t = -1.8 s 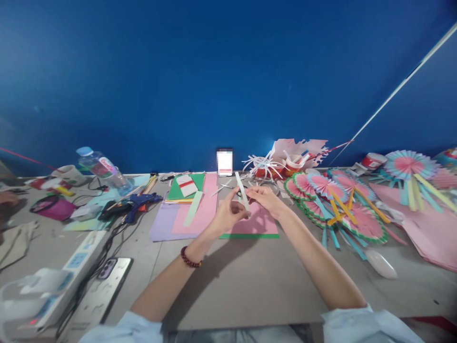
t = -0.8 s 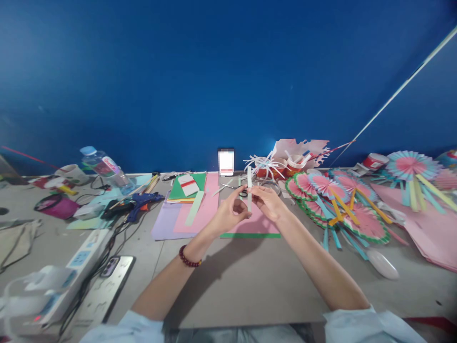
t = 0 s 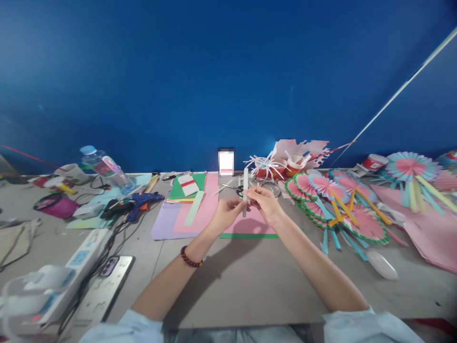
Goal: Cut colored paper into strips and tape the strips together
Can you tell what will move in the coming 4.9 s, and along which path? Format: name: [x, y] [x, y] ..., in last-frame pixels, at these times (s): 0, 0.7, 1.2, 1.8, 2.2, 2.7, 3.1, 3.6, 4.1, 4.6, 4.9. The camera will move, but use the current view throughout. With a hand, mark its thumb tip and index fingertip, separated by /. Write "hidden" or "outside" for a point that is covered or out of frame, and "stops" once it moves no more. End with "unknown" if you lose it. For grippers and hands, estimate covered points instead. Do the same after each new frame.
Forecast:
light green paper strip: [246, 191] [248, 190] [259, 188] [255, 190] [248, 189] [254, 186] [257, 193] [258, 196] [251, 204] [248, 206] [249, 209]
left hand: [251, 200]/[248, 212] [253, 206]/[254, 205] [248, 207]/[253, 202] [254, 201]/[252, 209] [250, 199]/[248, 209] [254, 202]/[252, 211] [257, 208]/[257, 213] [256, 208]/[257, 213] [253, 205]/[252, 206] [249, 201]/[247, 206] [239, 194]/[239, 194]
right hand: [244, 192]/[248, 196] [247, 189]/[251, 195] [260, 181]/[262, 183] [257, 184]/[260, 188] [253, 184]/[252, 187] [249, 192]/[249, 194] [261, 183]/[258, 185] [263, 178]/[263, 181] [252, 185]/[249, 190] [245, 191]/[246, 193] [243, 195]/[243, 187]

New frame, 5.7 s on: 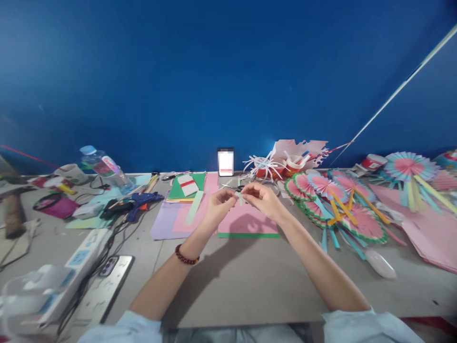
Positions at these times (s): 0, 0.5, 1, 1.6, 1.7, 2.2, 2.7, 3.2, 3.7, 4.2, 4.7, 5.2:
light green paper strip: [241, 199] [241, 199] [241, 200] [241, 201] [241, 201] [240, 185] [225, 178] [223, 178] [228, 182] [241, 207] [246, 220] [242, 220]
white tape backing strip: hidden hidden hidden hidden hidden [258, 180] [280, 173] [283, 144] [257, 162] hidden hidden hidden
left hand: [237, 198]/[236, 199] [239, 198]/[238, 200] [239, 199]/[241, 200] [240, 199]/[242, 201] [241, 198]/[242, 201] [230, 189]/[227, 193] [215, 180]/[211, 184] [216, 180]/[213, 185] [221, 182]/[218, 186] [235, 203]/[234, 207] [238, 211]/[240, 215] [225, 236]/[223, 242]
right hand: [242, 196]/[242, 194] [244, 194]/[241, 196] [244, 195]/[239, 197] [245, 196]/[241, 199] [245, 195]/[242, 197] [265, 176]/[267, 180] [299, 170]/[301, 174] [274, 160]/[272, 160] [264, 166]/[258, 165] [236, 199]/[234, 215] [250, 219]/[245, 222] [242, 220]/[246, 222]

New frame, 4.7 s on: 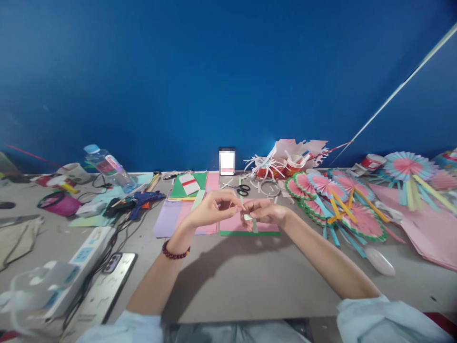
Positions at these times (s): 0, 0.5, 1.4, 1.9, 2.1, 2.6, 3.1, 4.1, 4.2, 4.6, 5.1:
light green paper strip: [248, 217] [243, 218] [233, 231] [233, 232] [233, 232] [233, 232] [233, 232] [233, 232] [233, 232] [239, 230] [238, 231]
left hand: [240, 208]/[242, 212] [227, 233]/[224, 239] [230, 252]/[232, 241] [228, 253]/[233, 243] [227, 253]/[234, 243] [227, 253]/[232, 241] [226, 253]/[231, 241] [228, 254]/[233, 242] [227, 254]/[232, 241] [228, 250]/[233, 232] [229, 248]/[233, 233]
right hand: [252, 216]/[246, 219] [243, 217]/[247, 219] [230, 230]/[237, 233] [232, 230]/[237, 233] [232, 231]/[237, 232] [232, 230]/[236, 233] [233, 230]/[237, 233] [232, 232]/[237, 235] [233, 232]/[238, 234] [240, 230]/[246, 232] [240, 231]/[246, 233]

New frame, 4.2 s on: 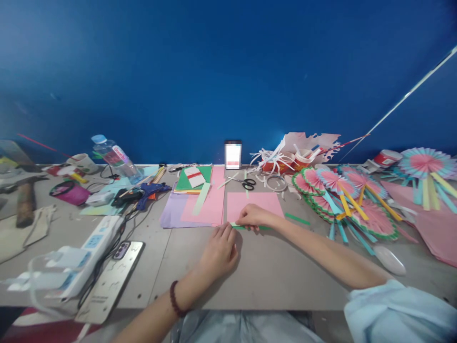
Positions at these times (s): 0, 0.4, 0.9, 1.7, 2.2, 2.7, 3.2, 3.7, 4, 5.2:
light green paper strip: [239, 225] [244, 224] [244, 224] [244, 224] [249, 224] [249, 224] [249, 224] [249, 224] [249, 224] [254, 224]
left hand: [232, 247]/[237, 234] [233, 243]/[238, 225] [234, 241]/[238, 226] [237, 244]/[241, 227] [246, 245]/[247, 224] [244, 245]/[245, 226] [246, 244]/[246, 227] [241, 241]/[244, 228] [238, 239]/[240, 231] [253, 245]/[254, 225]
right hand: [239, 225]/[244, 227] [245, 223]/[251, 226] [245, 225]/[251, 227] [247, 224]/[255, 225] [253, 224]/[255, 221] [254, 224]/[257, 222] [253, 224]/[257, 222] [255, 223]/[257, 223] [255, 224]/[257, 222] [256, 223]/[257, 218]

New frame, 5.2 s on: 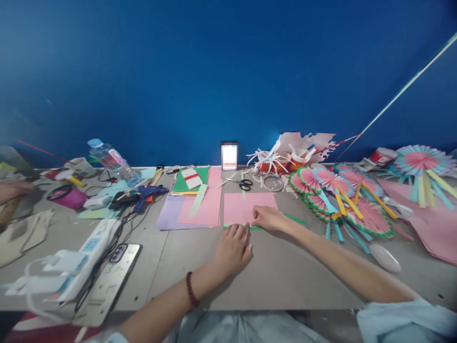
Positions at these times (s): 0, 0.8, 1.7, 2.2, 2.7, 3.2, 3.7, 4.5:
thin white stick: [226, 181] [226, 181] [226, 181] [226, 181] [223, 183] [216, 184] [244, 171] hidden
left hand: [250, 246]/[251, 225] [249, 246]/[251, 226] [246, 243]/[247, 240] [245, 240]/[249, 235] stops
right hand: [253, 224]/[254, 219] [266, 222]/[268, 221] [265, 234]/[258, 228] [253, 192]/[246, 191] [230, 177]/[225, 177] [219, 182]/[217, 183] [247, 177]/[250, 176] [272, 228]/[273, 226]

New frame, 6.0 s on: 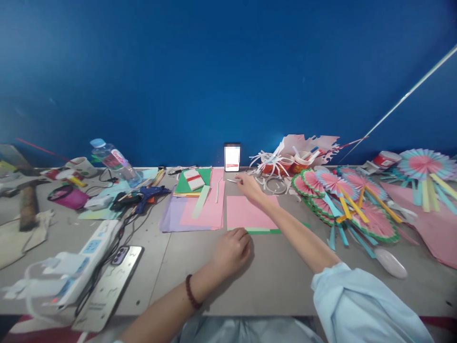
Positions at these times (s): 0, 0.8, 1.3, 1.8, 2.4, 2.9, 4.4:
small light green paper scrap: [238, 181] [245, 165] hidden hidden hidden hidden hidden
left hand: [246, 244]/[251, 243] [246, 244]/[250, 244] [246, 243]/[251, 240] [255, 252]/[263, 241] [263, 243]/[269, 238] [266, 244]/[273, 233] [266, 243]/[271, 234]
right hand: [239, 182]/[234, 178] [243, 164]/[241, 165] [258, 205]/[256, 203] [276, 231]/[276, 232] [275, 231]/[275, 232] [275, 231]/[276, 232] [289, 228]/[288, 231]

